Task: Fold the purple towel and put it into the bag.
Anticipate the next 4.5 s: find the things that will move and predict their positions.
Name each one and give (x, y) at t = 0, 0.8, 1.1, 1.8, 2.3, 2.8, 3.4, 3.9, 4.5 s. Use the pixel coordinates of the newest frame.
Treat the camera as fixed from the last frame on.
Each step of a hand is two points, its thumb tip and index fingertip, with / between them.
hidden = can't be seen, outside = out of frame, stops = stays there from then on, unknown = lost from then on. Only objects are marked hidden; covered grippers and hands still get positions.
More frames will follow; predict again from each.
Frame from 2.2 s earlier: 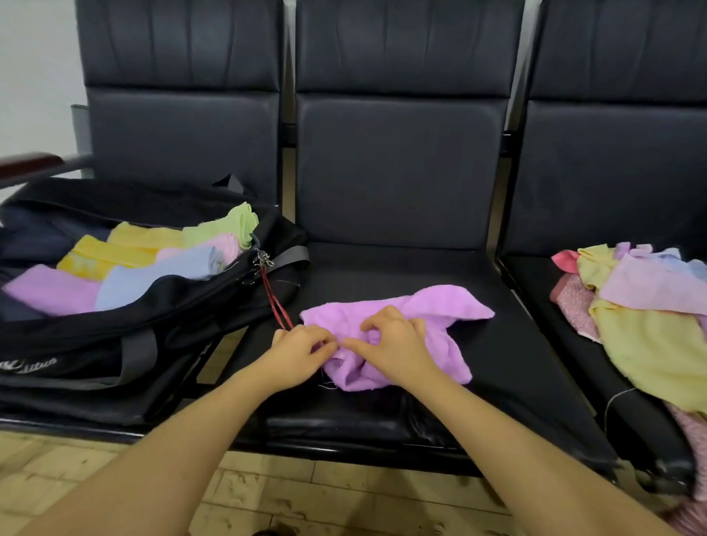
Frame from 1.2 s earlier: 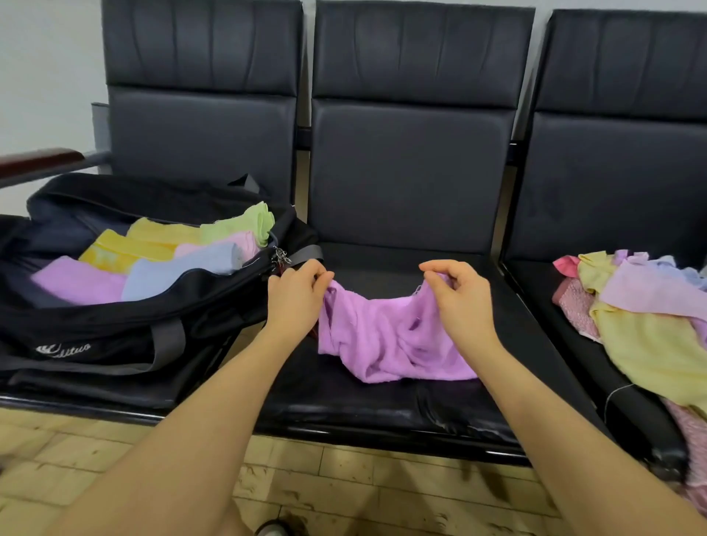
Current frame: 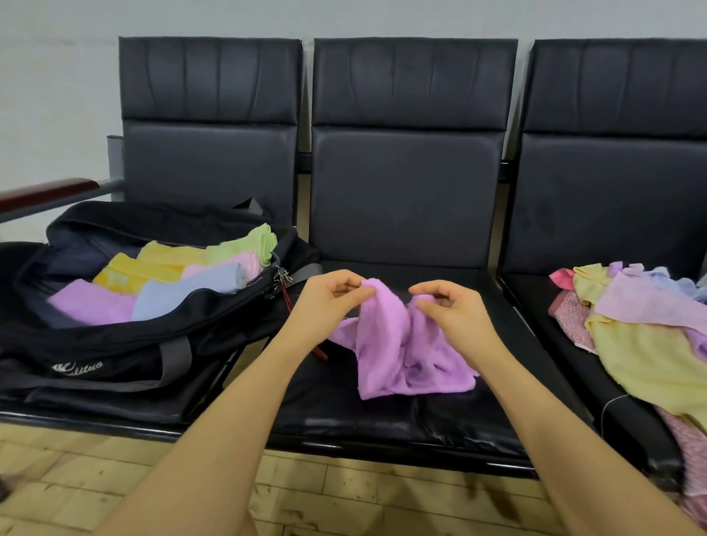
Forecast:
purple towel: (400, 345) (431, 308) (445, 269) (451, 315) (438, 295) (423, 289) (416, 286) (434, 262) (439, 274)
left hand: (367, 290)/(370, 290) (363, 177)/(385, 169) (341, 103)/(364, 74) (331, 152)/(337, 141) (492, 165)/(487, 179) (458, 113)/(448, 150) (324, 110)/(319, 87) (263, 92)/(257, 70) (285, 137)/(289, 81)
right hand: (421, 301)/(409, 290) (542, 165)/(535, 148) (631, 90)/(662, 23) (610, 167)/(594, 158) (512, 132)/(508, 101) (465, 203)/(465, 195) (555, 114)/(558, 84) (670, 61)/(661, 39) (634, 119)/(644, 85)

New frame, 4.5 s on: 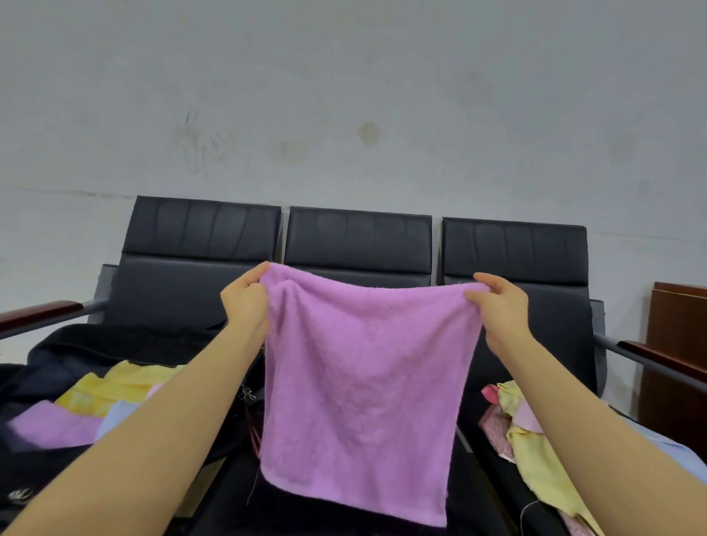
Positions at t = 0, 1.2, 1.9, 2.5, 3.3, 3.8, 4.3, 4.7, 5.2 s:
purple towel: (367, 392) (388, 403) (387, 408) (379, 435) (375, 335) (372, 443) (371, 450) (368, 453) (371, 473)
left hand: (265, 297)/(271, 264) (272, 271)/(277, 281) (277, 283)/(284, 287) (275, 302)/(279, 305) (291, 297)/(293, 298) (285, 387)/(280, 399) (296, 397)/(288, 401) (322, 410)/(317, 400) (342, 469)/(336, 447)
right hand: (471, 295)/(476, 275) (503, 277)/(496, 276) (519, 294)/(513, 296) (500, 316)/(494, 315) (463, 304)/(460, 304) (466, 389)/(464, 394) (445, 395)/(444, 400) (410, 407)/(412, 393) (400, 470)/(400, 448)

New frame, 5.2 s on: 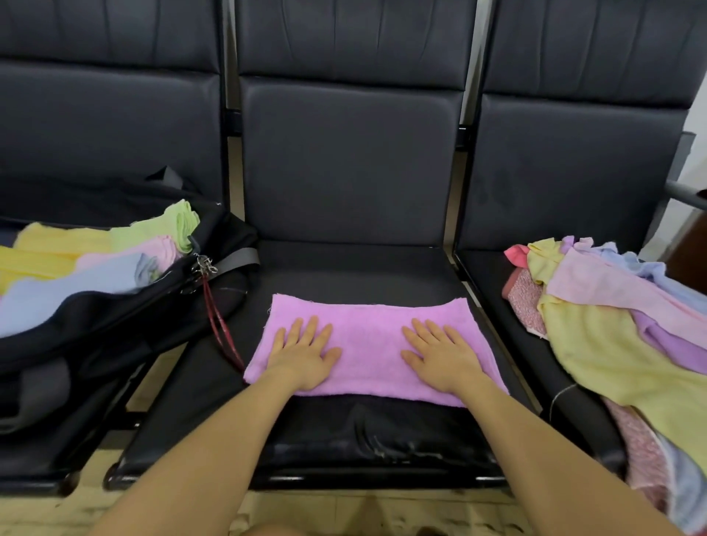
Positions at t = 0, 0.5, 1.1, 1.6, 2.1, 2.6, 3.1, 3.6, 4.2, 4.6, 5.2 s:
purple towel: (370, 350) (370, 358) (325, 355) (377, 360) (374, 356) (366, 341) (366, 342) (365, 337) (371, 339) (373, 326) (366, 336)
left hand: (335, 348)/(328, 322) (291, 344)/(286, 312) (293, 295)/(291, 264) (391, 283)/(384, 279) (352, 350)/(347, 332) (343, 335)/(338, 317) (349, 371)/(352, 362) (340, 354)/(333, 377) (343, 336)/(332, 342) (335, 299)/(321, 307) (339, 311)/(319, 301)
right hand: (405, 349)/(406, 323) (402, 357)/(398, 336) (325, 360)/(331, 332) (406, 341)/(404, 349) (389, 324)/(383, 311) (378, 339)/(371, 336) (383, 370)/(379, 357) (385, 349)/(382, 355) (399, 370)/(412, 358) (409, 305)/(414, 303) (391, 312)/(412, 310)

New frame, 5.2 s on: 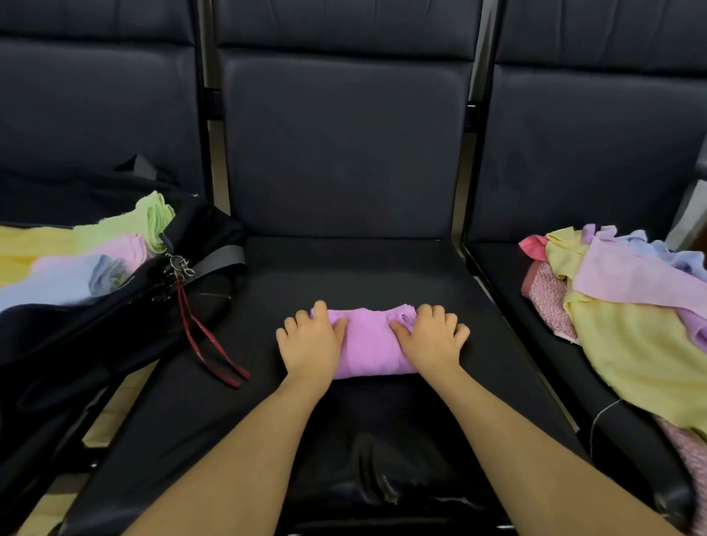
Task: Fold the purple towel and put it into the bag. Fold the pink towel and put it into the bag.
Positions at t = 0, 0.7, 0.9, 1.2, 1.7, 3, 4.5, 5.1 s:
purple towel: (370, 343) (291, 332) (158, 330) outside outside outside hidden hidden
light pink towel: (638, 276) (638, 276) (638, 276) hidden hidden hidden outside outside
left hand: (338, 315)/(315, 304) (245, 265)/(225, 262) (144, 248)/(120, 249) outside outside outside outside outside
right hand: (398, 316)/(420, 311) (345, 276)/(365, 283) (264, 256)/(290, 257) (67, 195)/(104, 202) outside outside outside outside

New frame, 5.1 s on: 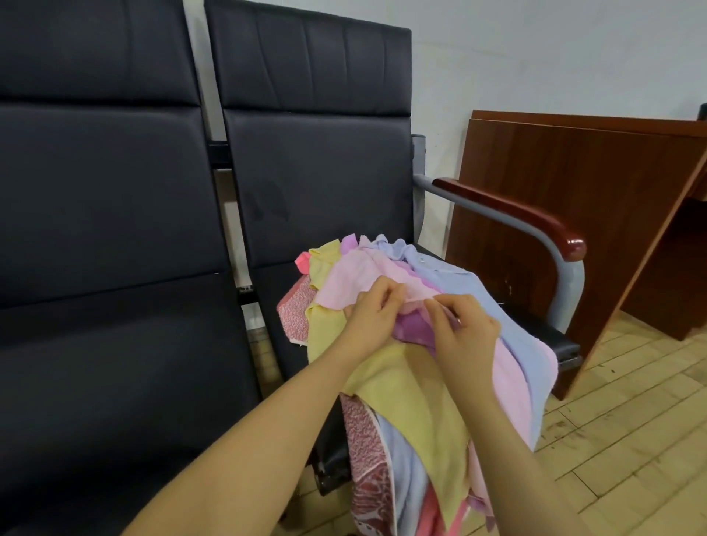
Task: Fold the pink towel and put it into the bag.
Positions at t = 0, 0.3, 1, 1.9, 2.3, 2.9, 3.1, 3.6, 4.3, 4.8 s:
light pink towel: (418, 296) (410, 296) (386, 343) (306, 396) (172, 408) (85, 446) (95, 433) (110, 416) (81, 427) (91, 441)
left hand: (405, 284)/(410, 301) (393, 277)/(409, 288) (339, 338)/(334, 334) (184, 289)/(197, 302) outside outside/(49, 474) outside/(39, 461) (10, 445)/(19, 454) outside outside
right hand: (430, 301)/(426, 307) (405, 293)/(402, 298) (406, 336)/(406, 336) (285, 293)/(279, 299) (35, 376)/(44, 386) (97, 441)/(116, 425) (102, 442)/(123, 411) (122, 399)/(141, 385) (114, 348)/(105, 350) (1, 432)/(6, 431)

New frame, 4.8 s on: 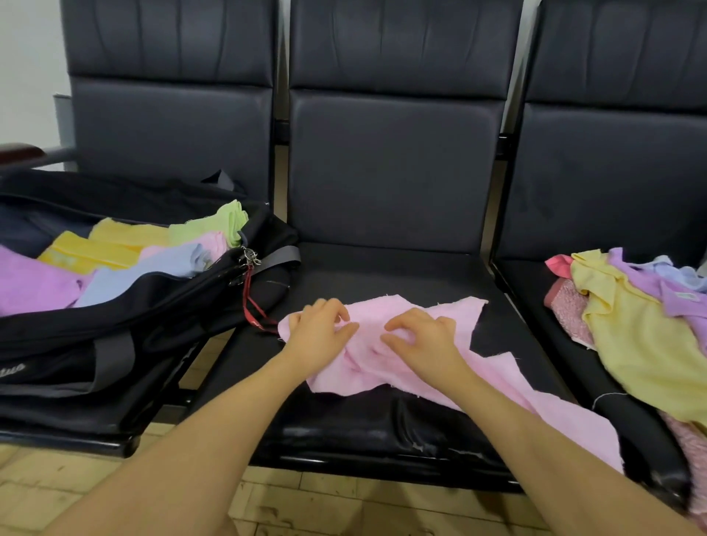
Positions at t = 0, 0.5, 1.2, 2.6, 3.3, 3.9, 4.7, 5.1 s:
light pink towel: (436, 359) (437, 359) (389, 350) (404, 272) (415, 259) (433, 282) (446, 265) (426, 305)
left hand: (355, 319)/(349, 319) (355, 379)/(351, 384) (306, 287)/(313, 290) (267, 123)/(262, 52) (243, 61)/(232, 36) (238, 39)/(234, 72) (215, 4)/(212, 37) (266, 117)/(267, 139)
right hand: (385, 329)/(383, 329) (369, 362)/(373, 361) (442, 284)/(435, 271) (641, 78)/(650, 38) (672, 77)/(692, 32) outside/(705, 71) outside (652, 148)/(645, 142)

